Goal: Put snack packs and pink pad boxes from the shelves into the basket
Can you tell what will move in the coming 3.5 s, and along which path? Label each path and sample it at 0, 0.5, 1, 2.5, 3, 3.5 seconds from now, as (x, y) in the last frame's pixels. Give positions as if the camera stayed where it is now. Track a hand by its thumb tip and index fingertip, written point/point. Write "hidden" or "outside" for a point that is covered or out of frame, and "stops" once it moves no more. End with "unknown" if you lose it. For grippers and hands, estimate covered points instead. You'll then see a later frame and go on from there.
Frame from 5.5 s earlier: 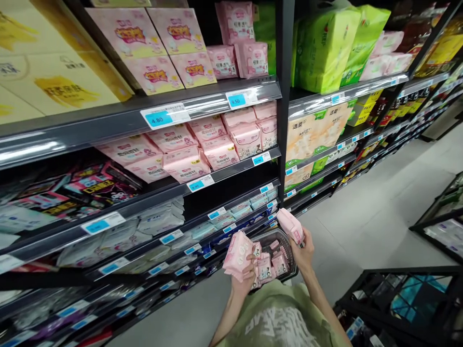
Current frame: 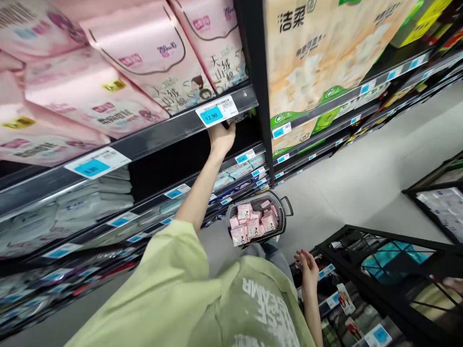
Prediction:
pink pad pack: (233, 120) (233, 104) hidden hidden hidden hidden
pink pad pack: hidden hidden hidden (282, 253) (278, 228) (263, 228)
right hand: (303, 252)/(301, 250) (283, 261)/(283, 265) (280, 277)/(279, 281) (276, 255)/(282, 256) (278, 237)/(283, 226) (267, 243)/(269, 225)

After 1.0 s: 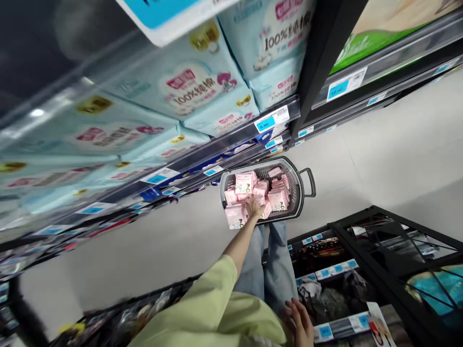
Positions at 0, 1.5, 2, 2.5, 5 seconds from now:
pink pad pack: hidden (301, 268) outside hidden hidden
pink pad pack: (236, 216) hidden hidden outside outside
right hand: (295, 306)/(292, 302) (292, 275)/(299, 268) outside/(347, 318) unknown

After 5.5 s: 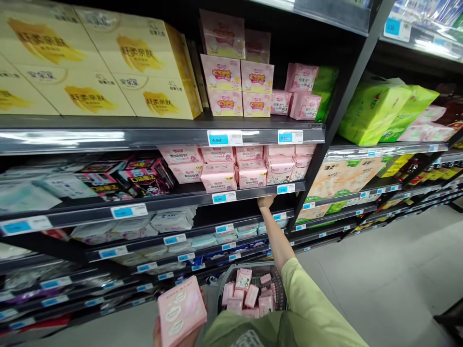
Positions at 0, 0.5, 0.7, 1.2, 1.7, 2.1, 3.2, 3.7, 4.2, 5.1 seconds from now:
pink pad pack: (182, 310) (201, 283) (219, 266) (250, 248) (251, 233) (261, 200) hidden (282, 194) stops
left hand: (163, 316)/(178, 292) (199, 272)/(205, 267) (218, 259)/(214, 251) (240, 256)/(237, 241) (253, 239)/(245, 228) (264, 203)/(256, 192) unknown

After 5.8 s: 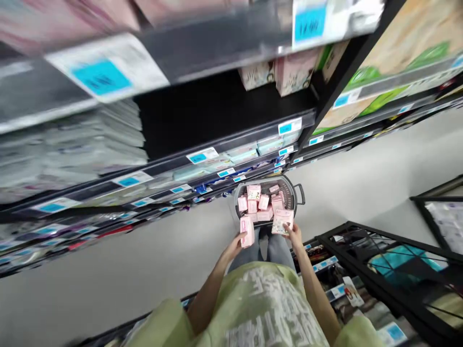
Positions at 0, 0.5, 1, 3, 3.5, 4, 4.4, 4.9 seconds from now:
pink pad pack: (282, 222) (286, 209) (311, 199) hidden hidden (264, 90) stops
pink pad pack: (247, 230) hidden hidden (245, 265) (240, 264) (252, 244) (264, 223) (272, 218)
right hand: (284, 225)/(286, 224) (286, 223)/(289, 213) (320, 221)/(321, 210) unknown

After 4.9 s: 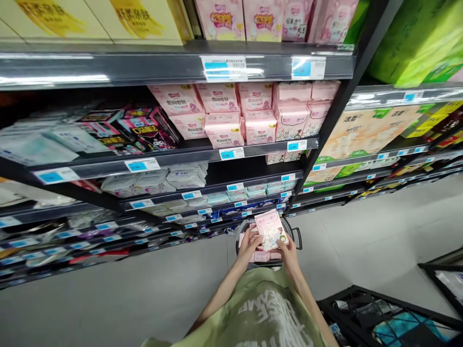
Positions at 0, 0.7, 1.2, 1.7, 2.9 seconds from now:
pink pad pack: (271, 229) (284, 231) (272, 243) (273, 238) hidden
left hand: (261, 235)/(257, 225) (275, 236)/(270, 223) (258, 229)/(280, 229) (264, 232)/(278, 230) unknown
right hand: (276, 240)/(277, 231) (285, 245)/(292, 234) (272, 264)/(261, 260) (276, 254)/(280, 245) (296, 273)/(297, 272)

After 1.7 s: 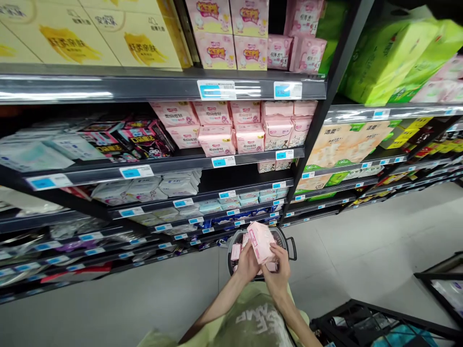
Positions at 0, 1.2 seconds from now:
right hand: (264, 259)/(269, 249) (287, 281)/(288, 280)

